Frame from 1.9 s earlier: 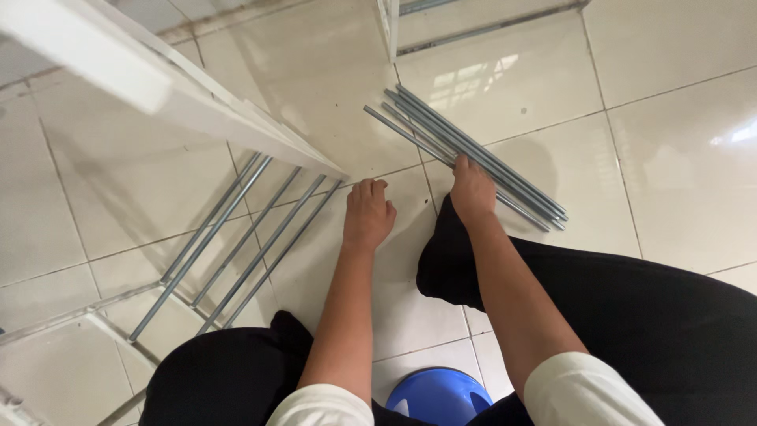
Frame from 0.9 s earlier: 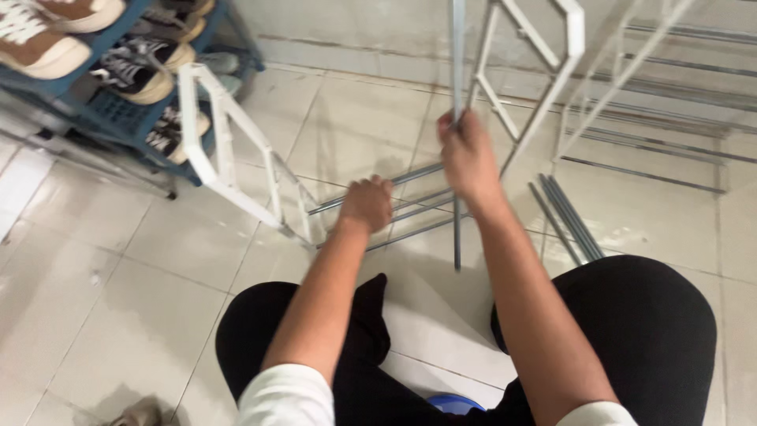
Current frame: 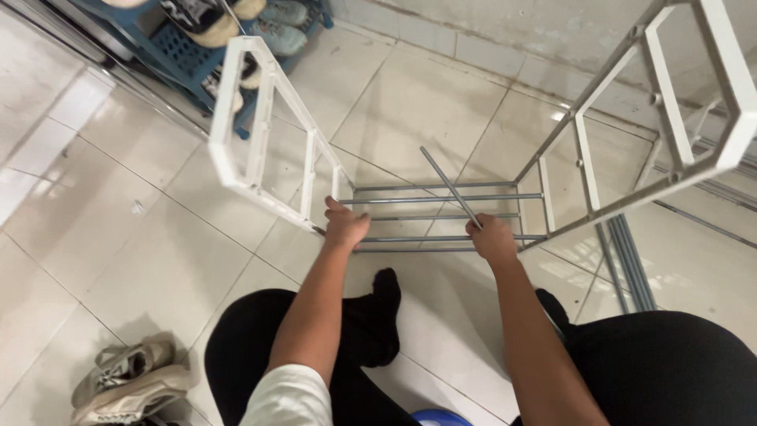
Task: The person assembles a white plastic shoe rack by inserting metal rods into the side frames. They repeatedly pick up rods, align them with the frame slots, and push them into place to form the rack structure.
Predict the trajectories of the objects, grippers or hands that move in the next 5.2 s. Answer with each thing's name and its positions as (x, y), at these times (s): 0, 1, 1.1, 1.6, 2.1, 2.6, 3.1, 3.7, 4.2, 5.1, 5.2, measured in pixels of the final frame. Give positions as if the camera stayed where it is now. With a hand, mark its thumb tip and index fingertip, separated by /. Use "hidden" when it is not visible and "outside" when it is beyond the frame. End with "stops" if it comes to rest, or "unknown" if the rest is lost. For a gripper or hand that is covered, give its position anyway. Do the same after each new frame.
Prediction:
white plastic shoe rack with metal rods: (438, 204) (440, 218) (439, 216) (438, 232) (439, 238) (437, 239) stops
gray metal rod: (467, 209) (449, 205) (437, 188) (449, 198) (453, 221) (453, 210) (459, 198) (457, 196) (456, 208) (460, 205) (462, 205)
left hand: (368, 216)/(331, 200) (349, 207)/(326, 190) (349, 208)/(327, 190) (348, 214)/(326, 186) (342, 190)/(332, 180) (344, 189)/(332, 180) (343, 188)/(335, 181) (340, 187)/(333, 180) (342, 189)/(333, 183) (344, 187)/(339, 194) (344, 186)/(339, 193)
right hand: (471, 225)/(474, 226) (443, 212)/(449, 205) (433, 200)/(439, 187) (413, 189)/(422, 182) (412, 213)/(406, 196) (407, 201)/(402, 194) (405, 191)/(412, 189) (373, 190)/(386, 188) (365, 196)/(376, 188) (365, 183)/(366, 189) (358, 185)/(366, 186)

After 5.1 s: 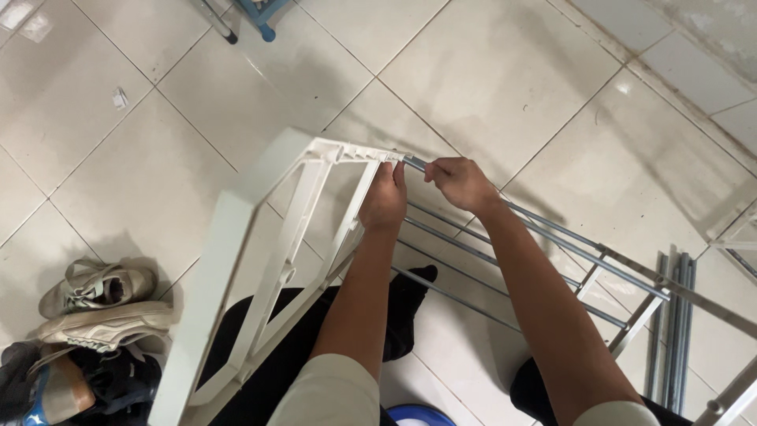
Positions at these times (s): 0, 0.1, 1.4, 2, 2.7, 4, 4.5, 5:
white plastic shoe rack with metal rods: (485, 251) (485, 251) (477, 250) (480, 254) (491, 250) (513, 292) (501, 284) (499, 276)
gray metal rod: (535, 228) (538, 230) (533, 230) (531, 229) (519, 219) (514, 246) (509, 242) (513, 236)
left hand: (402, 166)/(392, 171) (402, 166)/(392, 170) (401, 166)/(389, 165) (405, 168)/(396, 158) (433, 199)/(394, 173) (639, 306)/(617, 293) (655, 312)/(599, 299) (650, 312)/(597, 297)
right hand: (433, 173)/(431, 179) (424, 174)/(432, 176) (421, 178)/(437, 180) (447, 193)/(463, 182) (626, 288)/(634, 288) (663, 305)/(657, 301) (668, 308)/(661, 303) (662, 309)/(657, 306)

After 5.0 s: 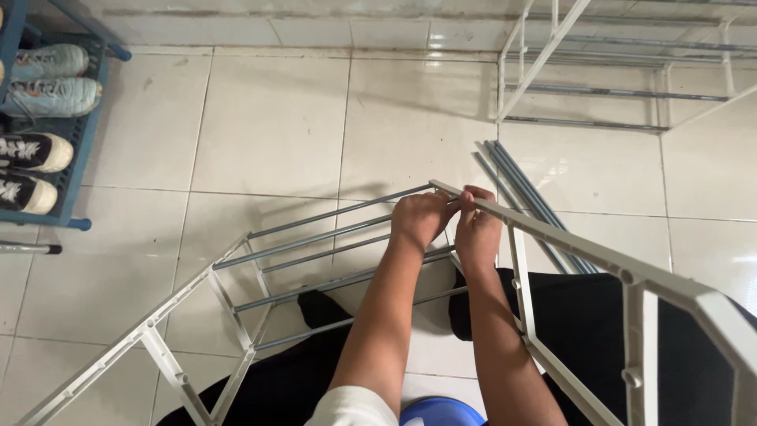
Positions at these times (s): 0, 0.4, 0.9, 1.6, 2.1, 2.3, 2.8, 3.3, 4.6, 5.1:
white plastic shoe rack with metal rods: (355, 266) (360, 266) (358, 267) (357, 264) (360, 264) (357, 265) (352, 261) (349, 240) (336, 223) (336, 223)
gray metal rod: (337, 231) (342, 234) (332, 208) stops
left hand: (469, 203)/(440, 218) (447, 211)/(444, 200) (347, 258)/(330, 244) (234, 245)/(229, 258) (239, 247)/(234, 262) (258, 242)/(231, 268) (269, 245)/(237, 272) (264, 237)/(211, 241) (364, 274)/(362, 239) (545, 306)/(532, 270)
right hand: (469, 197)/(471, 195) (463, 206)/(471, 195) (458, 182)/(464, 188) (452, 177)/(472, 184) (461, 180)/(463, 179) (458, 177)/(461, 177) (441, 177)/(462, 180) (432, 170)/(460, 157) (419, 266)/(417, 258) (597, 318)/(596, 304)

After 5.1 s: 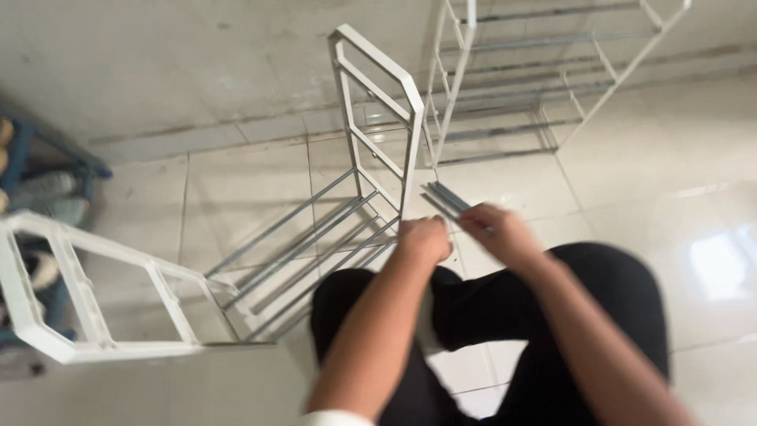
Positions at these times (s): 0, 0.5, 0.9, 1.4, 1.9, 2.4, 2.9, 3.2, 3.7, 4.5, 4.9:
white plastic shoe rack with metal rods: (296, 251) (296, 251) (296, 251) (296, 251) (296, 251) (296, 251) (296, 251) (296, 251) (296, 251) (313, 210) (303, 218)
gray metal rod: (461, 224) (461, 224) (461, 224) (461, 224) (456, 248) (453, 238) (465, 135) (415, 87) (331, 246) (369, 220) (341, 217)
left hand: (446, 244)/(435, 224) (455, 257)/(448, 220) (445, 250)/(437, 218) (457, 215)/(459, 186) (450, 214)/(444, 200) (443, 215)/(437, 208) (439, 216)/(428, 177) (434, 221)/(415, 179) (155, 319)/(189, 294) (180, 307)/(198, 319) (197, 336)/(180, 336)
right hand: (462, 223)/(462, 217) (524, 223)/(526, 229) (517, 226)/(517, 230) (506, 241)/(507, 241) (491, 256)/(493, 256) (493, 253)/(491, 253) (474, 188)/(472, 179) (442, 176)/(435, 165) (359, 236)/(354, 235) (262, 309)/(245, 289) (253, 284)/(231, 281)

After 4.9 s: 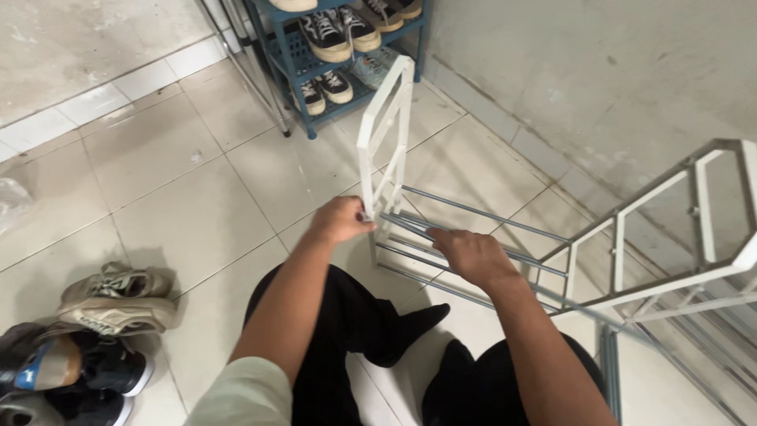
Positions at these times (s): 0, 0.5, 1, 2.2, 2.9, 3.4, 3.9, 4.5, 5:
white plastic shoe rack with metal rods: (491, 246) (500, 245) (495, 242) (500, 247) (507, 246) (507, 249) (509, 250) (500, 250) (507, 241)
gray metal rod: (520, 280) (513, 267) (532, 253) (519, 265) (519, 266) (520, 271) (518, 270) (510, 274) (506, 257)
left hand: (373, 229)/(366, 218) (392, 219)/(381, 216) (388, 213)/(381, 216) (395, 223)/(389, 222) (398, 232)/(387, 230) (404, 228)/(388, 231) (397, 226)/(389, 226) (394, 216)/(381, 220) (460, 233)/(449, 211)
right hand: (439, 248)/(431, 229) (440, 238)/(436, 222) (429, 226)/(445, 225) (408, 229)/(417, 223) (401, 232)/(416, 232) (405, 226)/(412, 227) (399, 223)/(409, 220) (410, 216)/(418, 231) (502, 237)/(500, 232)

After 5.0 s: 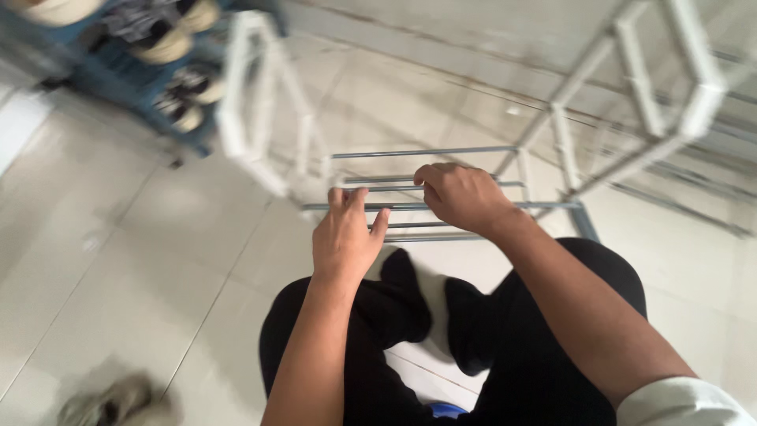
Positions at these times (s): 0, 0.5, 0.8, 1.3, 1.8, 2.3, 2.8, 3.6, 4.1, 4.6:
white plastic shoe rack with metal rods: (432, 180) (432, 180) (456, 186) (452, 183) (448, 180) (447, 176) (439, 173) (434, 182) (434, 181) (443, 179)
gray metal rod: (440, 206) (421, 203) (422, 215) (414, 213) (410, 215) (408, 213) (425, 200) (442, 195) stops
left hand: (384, 211)/(361, 192) (561, 223)/(556, 189) (573, 209)/(574, 206) (591, 201)/(551, 204) (588, 200)/(549, 204) (588, 197)/(550, 205) (537, 190)/(547, 160) (357, 198)/(311, 200) (356, 193)/(309, 198) (413, 235)/(360, 210)
right hand: (426, 189)/(421, 183) (618, 209)/(630, 190) (600, 202)/(601, 187) (603, 194)/(600, 187) (597, 195)/(600, 186) (597, 192)/(599, 182) (562, 190)/(582, 186) (554, 176)/(566, 188) (567, 180)/(565, 192) (572, 184)/(598, 178)

